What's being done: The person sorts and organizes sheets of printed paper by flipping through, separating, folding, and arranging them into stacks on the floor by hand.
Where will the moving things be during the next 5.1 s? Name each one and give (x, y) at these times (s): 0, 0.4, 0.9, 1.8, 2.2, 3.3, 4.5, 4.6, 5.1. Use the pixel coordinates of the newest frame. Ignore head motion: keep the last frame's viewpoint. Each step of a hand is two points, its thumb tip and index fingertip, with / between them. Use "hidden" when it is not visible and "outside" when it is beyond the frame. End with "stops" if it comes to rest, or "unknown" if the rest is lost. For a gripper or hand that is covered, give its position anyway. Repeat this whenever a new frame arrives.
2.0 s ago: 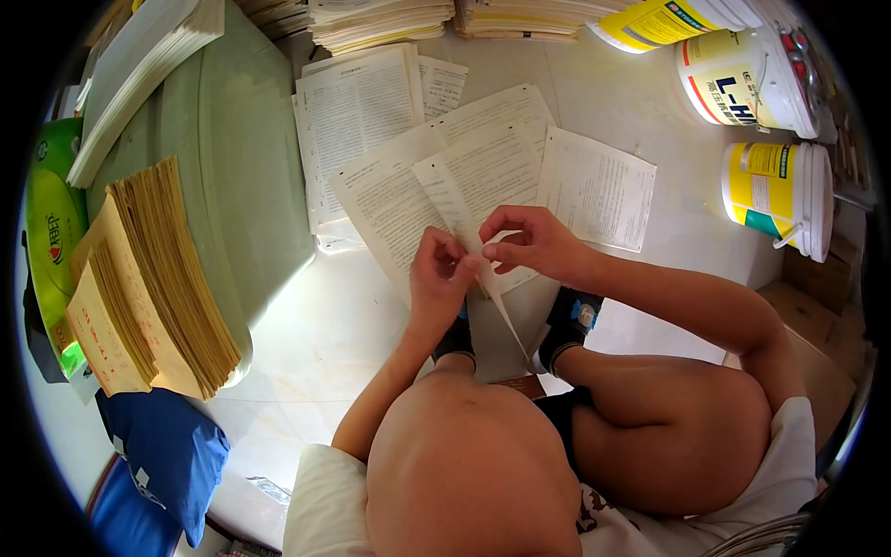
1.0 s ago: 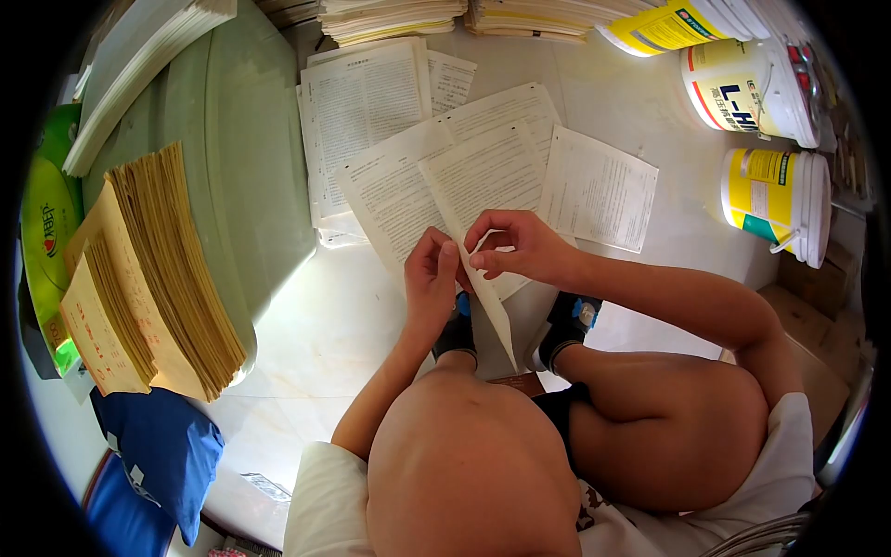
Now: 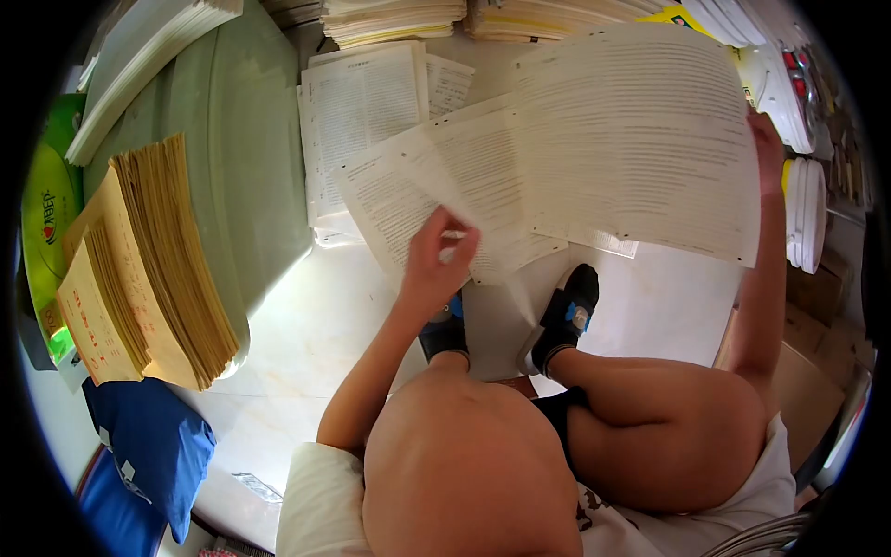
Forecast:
folded printed paper sheets: (397, 195) (397, 195) (397, 195) (397, 195) (437, 205) (539, 127) stops
folded printed sheet with punched holes: (633, 146) (701, 151) (514, 185) (524, 214) (541, 206) (522, 151) (522, 190) (521, 190) (535, 208)
left hand: (474, 233)/(470, 218) (474, 211)/(465, 193) (447, 207)/(440, 198) (488, 224)/(494, 226) (370, 242)/(349, 243) (472, 207)/(465, 200) (474, 203)/(467, 195) (471, 195)/(456, 174) (518, 169)/(521, 155)
right hand: (744, 108)/(718, 89) (769, 130)/(739, 95) (568, 148)/(548, 149) (527, 229)/(525, 208) (552, 193)/(543, 194) (535, 229)/(528, 197) (568, 135)/(567, 134) (566, 139)/(565, 138) (552, 174)/(553, 172)

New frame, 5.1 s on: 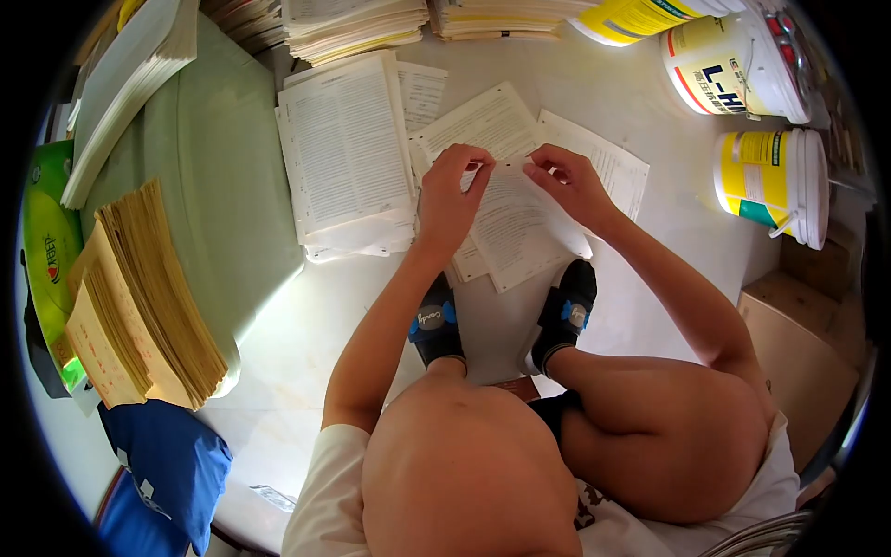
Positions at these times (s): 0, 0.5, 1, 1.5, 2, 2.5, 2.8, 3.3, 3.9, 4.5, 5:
folded printed sheet with punched holes: (512, 209) (556, 211) (587, 210) (579, 222) (528, 203) (503, 155) (515, 150) (632, 264) (537, 159) (514, 208) (506, 197)
folded printed double-page sheet: (610, 167) (610, 167) (610, 167) (610, 167) (610, 167) (610, 167) (610, 167) (610, 167) (610, 167) (610, 167) (594, 187)
left hand: (490, 171)/(491, 155) (490, 185)/(495, 178) (514, 186)/(510, 175) (511, 186)/(506, 177) (461, 187)/(451, 166) (473, 187)/(452, 174) (461, 184)/(453, 172) (477, 222)/(453, 185) (447, 216)/(426, 203) (469, 220)/(445, 196) (498, 250)/(499, 222)
right hand: (528, 171)/(530, 169) (537, 169)/(535, 170) (541, 173)/(541, 173) (543, 180)/(540, 176) (558, 153)/(566, 144) (554, 167)/(559, 144) (556, 162)/(564, 144) (577, 162)/(567, 141) (570, 143)/(565, 130) (548, 181)/(545, 168) (594, 187)/(607, 143)

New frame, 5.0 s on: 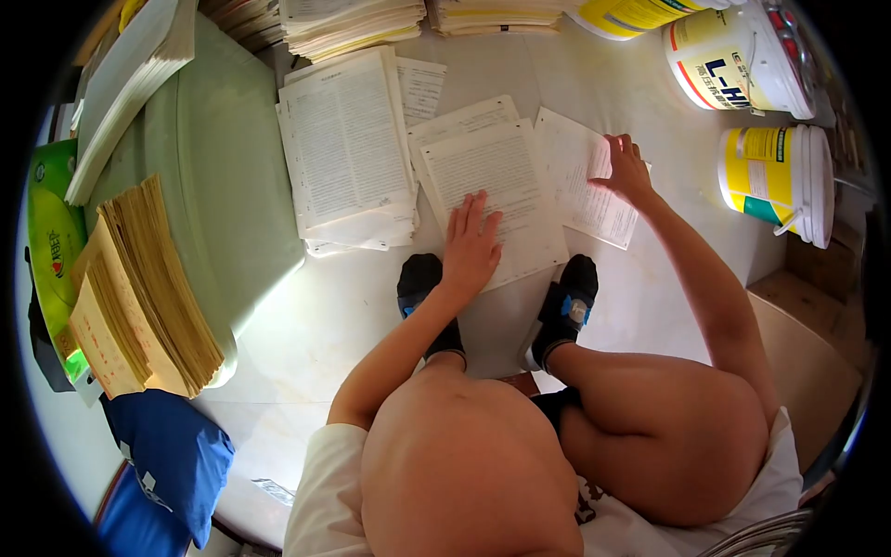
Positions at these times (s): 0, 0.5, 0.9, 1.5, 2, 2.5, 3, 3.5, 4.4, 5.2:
folded printed double-page sheet: (588, 178) (607, 154) (561, 199) (518, 213) (512, 214) (504, 196) (459, 208) (440, 215) (419, 223) (430, 212)
left hand: (497, 244)/(498, 216) (498, 245)/(498, 217) (521, 212)/(509, 205) (507, 212)/(508, 230) (499, 214)/(515, 222) (497, 214)/(511, 208) (333, 217)/(336, 229) (347, 246)/(347, 254) (345, 263)/(344, 271) (440, 222)/(438, 192)
right hand: (595, 182)/(608, 137) (623, 147)/(631, 134) (547, 207)/(541, 175) (516, 238)/(524, 237) (517, 254)/(526, 240) (528, 210)/(512, 200) (578, 167)/(584, 178) (514, 190)/(519, 160) (444, 210)/(451, 150) (460, 180)/(456, 134)

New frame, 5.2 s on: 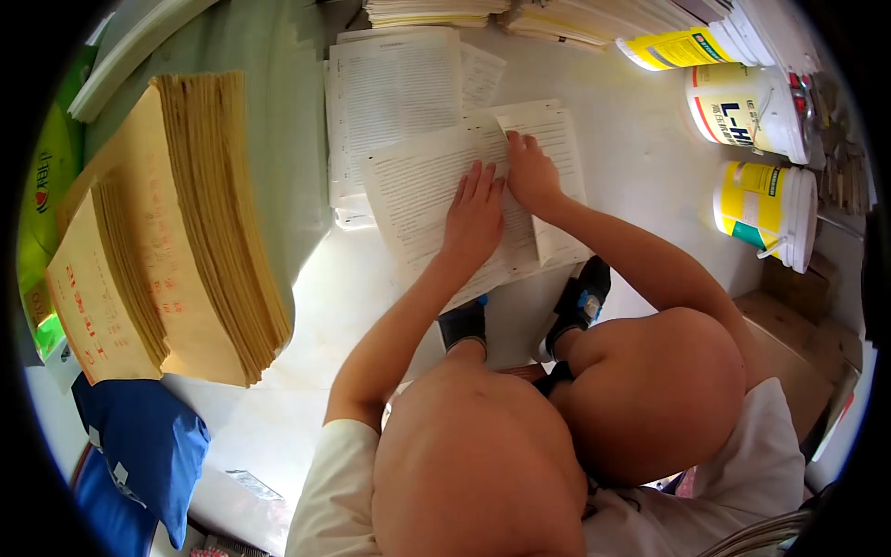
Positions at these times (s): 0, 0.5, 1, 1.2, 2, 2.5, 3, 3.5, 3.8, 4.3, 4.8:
folded printed double-page sheet: (459, 209) (459, 209) (459, 209) (459, 209) (459, 209) (461, 205) (507, 174) (523, 181) (524, 180) (535, 166) (596, 170)
folded printed text pages: (526, 188) (632, 163) (643, 144) (628, 174) (566, 213) (595, 194) (626, 188) (601, 204) (585, 209) (556, 209) (589, 213)
left hand: (494, 209)/(497, 179) (539, 164)/(553, 138) (568, 165)/(575, 131) (619, 181)/(604, 155) (463, 220)/(449, 206) (407, 252)/(393, 236) (563, 215)/(553, 194) (485, 202)/(480, 182) (509, 224)/(500, 197) (528, 199)/(510, 181) (575, 213)/(565, 197)
right hand: (512, 171)/(513, 128) (645, 121)/(641, 97) (656, 118)/(654, 95) (629, 162)/(625, 139) (607, 190)/(600, 185) (639, 178)/(631, 176) (653, 179)/(642, 174) (636, 192)/(624, 189) (627, 196)/(618, 194) (589, 205)/(591, 193) (629, 196)/(623, 165)

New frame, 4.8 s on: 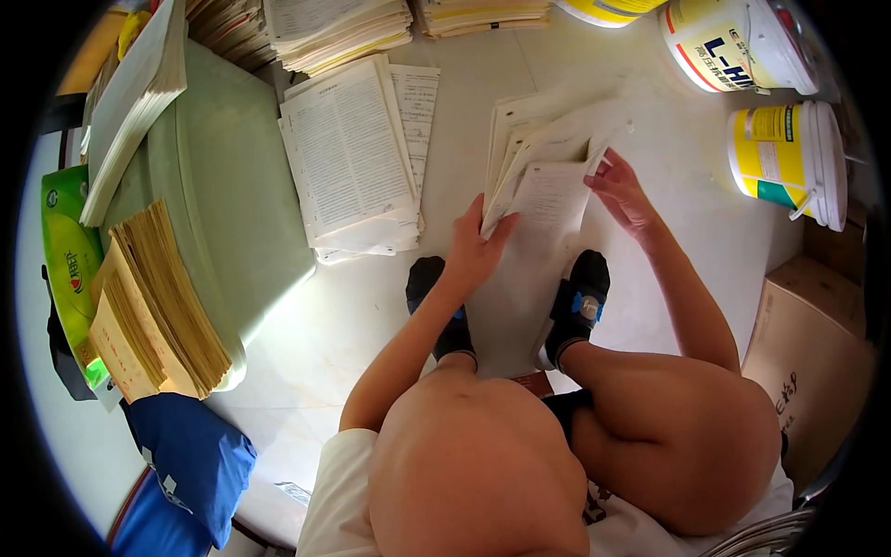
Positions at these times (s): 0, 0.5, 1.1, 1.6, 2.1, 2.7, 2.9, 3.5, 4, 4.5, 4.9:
folded printed double-page sheet: (536, 160) (549, 194) (495, 132) hidden hidden hidden hidden hidden hidden hidden hidden
folded printed text pages: (546, 209) (549, 196) (512, 200) (512, 200) (526, 212) (490, 211) (491, 212) (496, 232) (483, 258) (448, 271) (438, 267)
left hand: (513, 216)/(503, 199) (512, 221)/(490, 198) (464, 196)/(435, 177) (516, 261)/(514, 247) (529, 242)/(528, 248) (523, 245)/(524, 247) (523, 248)/(523, 250) (481, 263)/(486, 245) (466, 284)/(472, 275) (394, 342)/(399, 329) (365, 333)/(365, 328)
right hand: (587, 180)/(582, 145) (576, 199)/(573, 175) (583, 164)/(587, 147) (572, 219)/(581, 212) (538, 237)/(538, 235) (529, 243)/(532, 238) (532, 242)/(535, 236) (552, 267)/(554, 245) (528, 275)/(523, 246) (446, 242)/(456, 196) (459, 222)/(453, 188)

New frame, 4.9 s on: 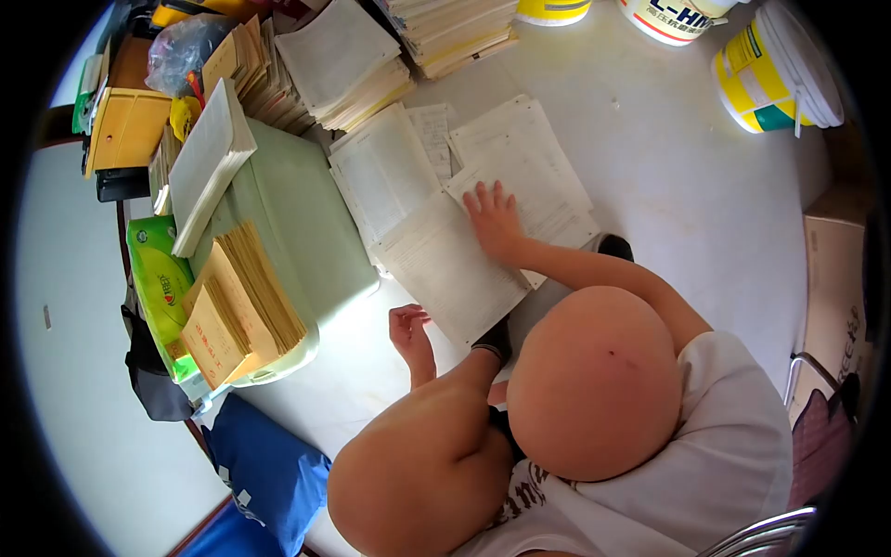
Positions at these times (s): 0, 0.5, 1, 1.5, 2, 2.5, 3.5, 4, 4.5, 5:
folded printed text pages: (466, 251) (494, 221) (516, 200) (519, 239) (519, 239) (519, 239) (503, 194) (503, 194) (507, 193) (511, 186)
white printed sheet: hidden (579, 149) (594, 138) (572, 54) (534, 185) (528, 174) (530, 184) (530, 178) (530, 189) (535, 182)
left hand: (419, 318)/(418, 313) (449, 207)/(457, 184) (524, 183)/(516, 151) (481, 188)/(464, 170) (487, 230)/(476, 219) (492, 206)/(480, 199) (507, 208)/(491, 191) (502, 213)/(491, 197) (502, 226)/(476, 219) (507, 215)/(497, 197)
right hand: (486, 220)/(474, 193) (561, 105)/(553, 93) (580, 77)/(572, 65) (596, 55)/(597, 44) (510, 221)/(506, 202) (575, 177)/(585, 157) (572, 220)/(591, 212) (575, 207)/(589, 178) (574, 214)/(588, 180) (581, 190)/(594, 169)

